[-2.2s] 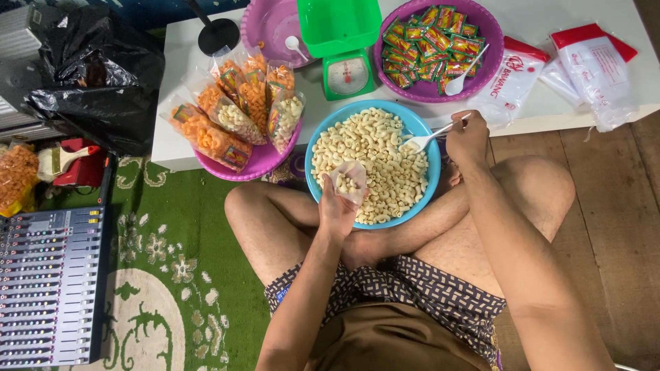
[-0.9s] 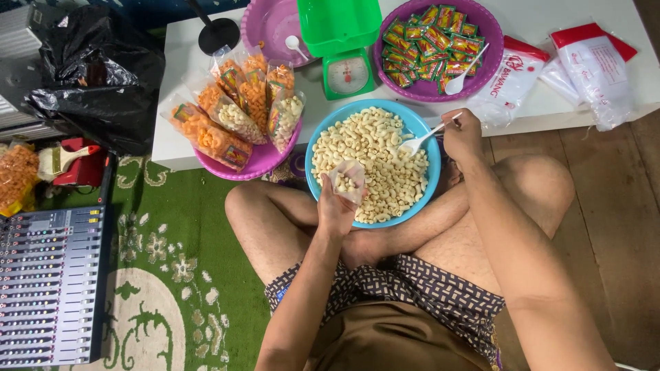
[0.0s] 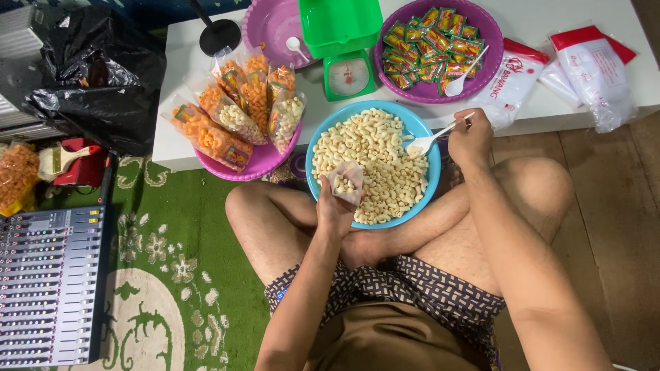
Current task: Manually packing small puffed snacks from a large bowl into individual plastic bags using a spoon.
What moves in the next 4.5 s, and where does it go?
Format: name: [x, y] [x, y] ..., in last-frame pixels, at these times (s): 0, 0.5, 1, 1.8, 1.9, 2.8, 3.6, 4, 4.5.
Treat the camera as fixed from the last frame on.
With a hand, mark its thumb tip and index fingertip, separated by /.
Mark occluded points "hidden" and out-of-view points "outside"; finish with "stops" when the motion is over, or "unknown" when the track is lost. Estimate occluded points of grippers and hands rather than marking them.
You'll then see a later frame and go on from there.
white plastic spoon: [433, 138] [432, 140] [423, 132] [376, 170] [374, 174] [373, 166] [426, 135] [435, 141] [432, 141]
small clear plastic bag of puffed snacks: [345, 182] [347, 183] [351, 179] [361, 180] [361, 179] [357, 184] stops
left hand: [316, 173]/[344, 168] [320, 175]/[345, 169] [323, 171]/[346, 163] [332, 174]/[356, 167] [332, 174]/[356, 166] [326, 170]/[351, 170] [322, 170]/[345, 164] [323, 173]/[346, 168] [328, 172]/[349, 165]
right hand: [464, 119]/[457, 116] [460, 125]/[452, 123] [460, 122]/[454, 116] [390, 169]/[380, 168] [387, 172]/[379, 172] [397, 164]/[385, 162] [439, 125]/[433, 122] [459, 124]/[454, 123] [467, 127]/[461, 125]

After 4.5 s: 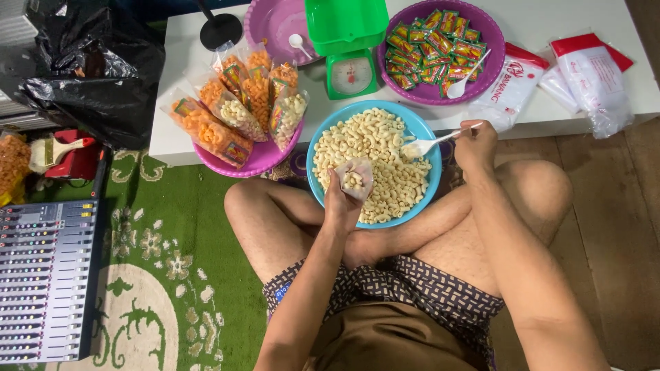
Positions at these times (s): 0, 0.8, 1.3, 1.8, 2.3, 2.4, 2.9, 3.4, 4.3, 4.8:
white plastic spoon: [434, 141] [426, 146] [426, 137] [372, 164] [361, 179] [362, 178] [390, 137] [369, 160] [335, 160] [351, 190]
small clear plastic bag of puffed snacks: [354, 179] [355, 179] [357, 176] [361, 177] [362, 177] [364, 178] [355, 180] [362, 184] [368, 171] [396, 164]
left hand: [329, 168]/[351, 162] [330, 166]/[352, 162] [326, 167]/[349, 161] [335, 166]/[358, 163] [333, 167]/[356, 161] [333, 165]/[356, 161] [327, 166]/[354, 164] [334, 165]/[368, 161] [327, 152]/[355, 150] [349, 205]/[346, 200]
right hand: [469, 128]/[463, 125] [454, 133]/[450, 130] [467, 126]/[464, 121] [402, 165]/[394, 163] [386, 176]/[379, 180] [388, 175]/[380, 178] [428, 142]/[424, 137] [395, 166]/[392, 157] [385, 178]/[385, 178] [412, 168]/[414, 170]

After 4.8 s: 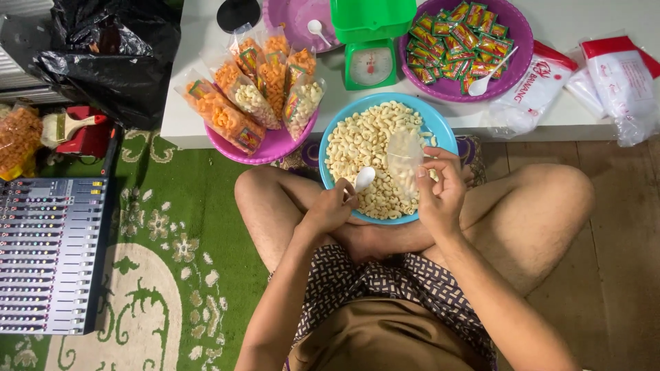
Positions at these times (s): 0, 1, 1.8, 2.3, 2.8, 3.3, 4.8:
white plastic spoon: [357, 188] [330, 206] stops
small clear plastic bag of puffed snacks: [404, 163] [392, 180] [387, 189] [397, 183] [405, 183] [402, 186] [387, 175]
left hand: [354, 201]/[351, 195] [361, 160]/[371, 162] [357, 159]/[372, 164] [375, 172]/[400, 171] [395, 181]/[395, 168] [383, 172]/[390, 169] [360, 170]/[377, 167]
right hand: [421, 168]/[423, 169] [397, 174]/[407, 156] [396, 181]/[384, 165] [398, 170]/[394, 156] [421, 169]/[419, 163] [416, 174]/[414, 168] [389, 185]/[395, 185]

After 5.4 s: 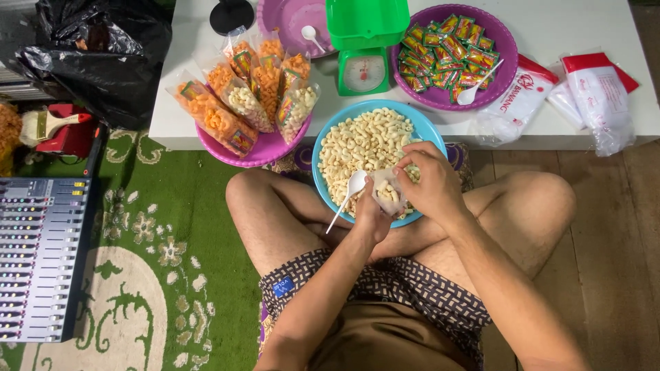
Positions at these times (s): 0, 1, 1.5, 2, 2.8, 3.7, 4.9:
white plastic spoon: [348, 198] [348, 198] [348, 198] [348, 198] [348, 198] hidden [356, 176]
small clear plastic bag of puffed snacks: [388, 192] [379, 184] [376, 184] [378, 189] [406, 195] [405, 194] [414, 179]
left hand: [366, 172]/[387, 182] [356, 174]/[373, 170] [341, 167]/[361, 168] [348, 168]/[358, 170] [370, 165]/[397, 163] [387, 185]/[390, 176] [337, 185]/[333, 183]
right hand: [399, 174]/[399, 170] [376, 188]/[381, 179] [398, 179]/[409, 194] [403, 184]/[410, 189] [417, 165]/[395, 173] [420, 158]/[388, 173] [442, 147]/[407, 156]

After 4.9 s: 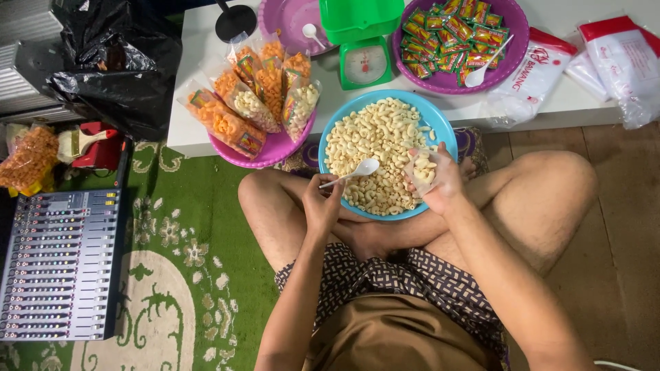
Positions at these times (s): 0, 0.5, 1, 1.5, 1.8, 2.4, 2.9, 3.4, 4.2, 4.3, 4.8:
white plastic spoon: [351, 174] [330, 177] [328, 188] [330, 191] [335, 191] [376, 171] [408, 166] [347, 161] [331, 173] stops
small clear plastic bag of puffed snacks: [423, 170] [413, 165] [415, 167] [413, 171] [412, 173] [406, 175] [409, 179] [415, 169] stops
left hand: [341, 183]/[338, 181] [326, 170]/[320, 178] [317, 183]/[315, 189] [314, 186]/[317, 189] [312, 188]/[315, 187] [372, 162]/[370, 163] [403, 172]/[411, 174] [333, 158]/[338, 154] [316, 171]/[318, 168] stops
right hand: [448, 135]/[414, 148] [433, 129]/[400, 143] [434, 132]/[402, 146] [435, 138]/[403, 151] [433, 138]/[401, 151] [425, 144]/[398, 155] [419, 148]/[393, 156] [434, 142]/[407, 154] stops

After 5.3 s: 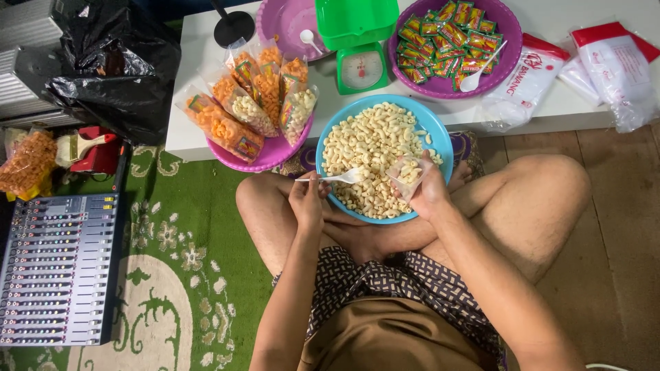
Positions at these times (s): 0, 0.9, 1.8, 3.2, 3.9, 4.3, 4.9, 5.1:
white plastic spoon: [332, 178] [363, 164] [399, 168] [325, 189] [334, 189] [336, 189] [344, 192] [343, 188]
left hand: [312, 175]/[315, 173] [349, 159]/[350, 152] [386, 179]/[402, 182] [320, 183]/[320, 177] [312, 181]/[313, 174] [317, 181]/[317, 175] stops

